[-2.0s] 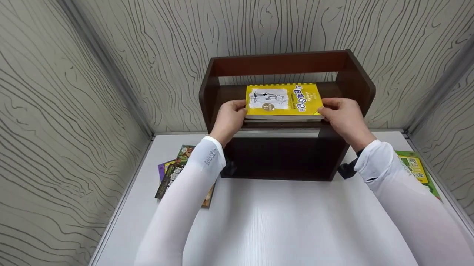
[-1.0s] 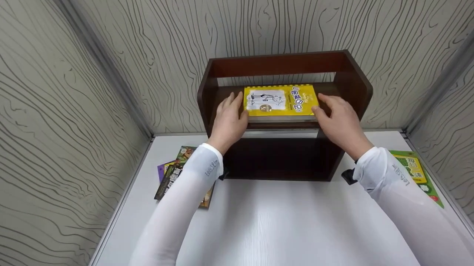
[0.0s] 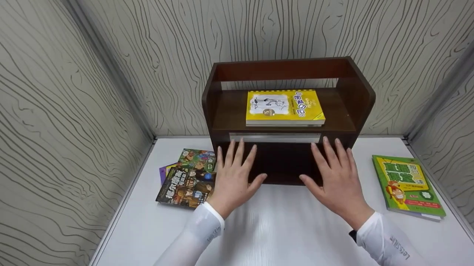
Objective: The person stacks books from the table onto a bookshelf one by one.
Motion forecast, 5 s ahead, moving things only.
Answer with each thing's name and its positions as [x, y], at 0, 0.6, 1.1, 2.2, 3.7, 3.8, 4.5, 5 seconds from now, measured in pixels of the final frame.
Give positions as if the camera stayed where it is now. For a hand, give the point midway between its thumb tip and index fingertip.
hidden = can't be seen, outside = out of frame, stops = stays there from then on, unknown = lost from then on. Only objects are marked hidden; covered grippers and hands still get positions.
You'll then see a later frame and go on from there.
green book: [407, 185] [407, 185] [407, 185] [403, 182] [396, 192] [396, 192] [380, 210] [376, 216]
left hand: [265, 167] [260, 203] [259, 212] [321, 253] [330, 259] [330, 259] [339, 265] outside
right hand: [313, 168] [318, 203] unknown

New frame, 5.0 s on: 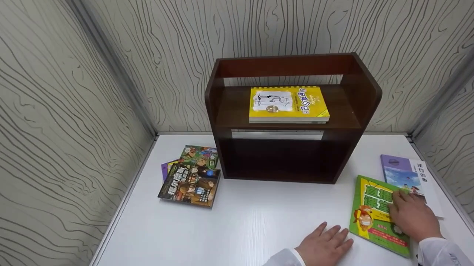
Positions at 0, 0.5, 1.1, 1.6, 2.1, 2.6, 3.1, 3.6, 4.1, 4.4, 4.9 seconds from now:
green book: [381, 214] [366, 222] [334, 218] [305, 211] [285, 205] [286, 205] [287, 205] [287, 204] [288, 203] stops
left hand: [357, 264] [353, 261] [316, 235] [290, 214] [272, 203] [269, 205] [262, 214] [258, 213] [264, 212] stops
right hand: [393, 209] [384, 215] [364, 225] [337, 230] [316, 227] [322, 215] [328, 221] [333, 218] [327, 220] [326, 217] [327, 214]

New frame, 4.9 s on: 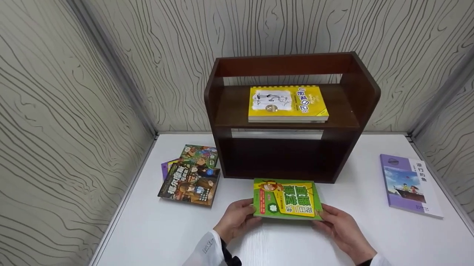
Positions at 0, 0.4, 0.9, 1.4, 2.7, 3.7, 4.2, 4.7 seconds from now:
green book: [287, 199] [291, 190] [298, 177] [301, 135] [287, 96] [288, 99] stops
left hand: [262, 209] [262, 202] [262, 190] [259, 151] [257, 107] [260, 112] [265, 117] unknown
right hand: [326, 213] [333, 206] [349, 193] [355, 154] [327, 107] [330, 109] [325, 118] [320, 162]

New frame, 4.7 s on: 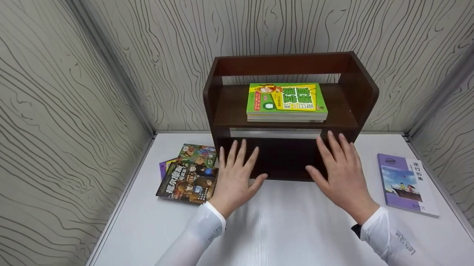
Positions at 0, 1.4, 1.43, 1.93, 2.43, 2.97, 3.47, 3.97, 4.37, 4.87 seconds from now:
purple and white book: [407, 184] [407, 184] [407, 184] [406, 181] [405, 182] [397, 187] [391, 192] [367, 201] [342, 203] [325, 198]
right hand: [318, 161] [339, 203] [341, 203] [389, 196] [414, 201] [399, 209] [397, 204] [374, 219] [352, 221] [351, 217]

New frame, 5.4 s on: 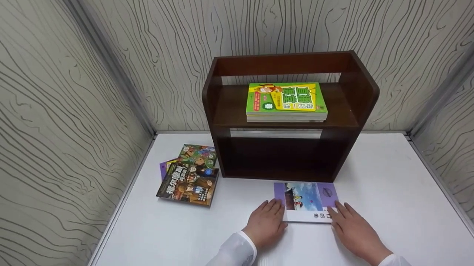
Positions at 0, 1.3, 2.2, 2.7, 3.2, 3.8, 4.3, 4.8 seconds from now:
purple and white book: [307, 202] [284, 200] [284, 199] [285, 198] [284, 196] [285, 193] [288, 184] [293, 172]
left hand: [290, 220] [257, 206] [255, 209] [260, 209] [259, 208] [258, 206] [256, 197] [255, 187]
right hand: [335, 222] [322, 216] [327, 212] [327, 211] [321, 211] [322, 209] [331, 202] [343, 192]

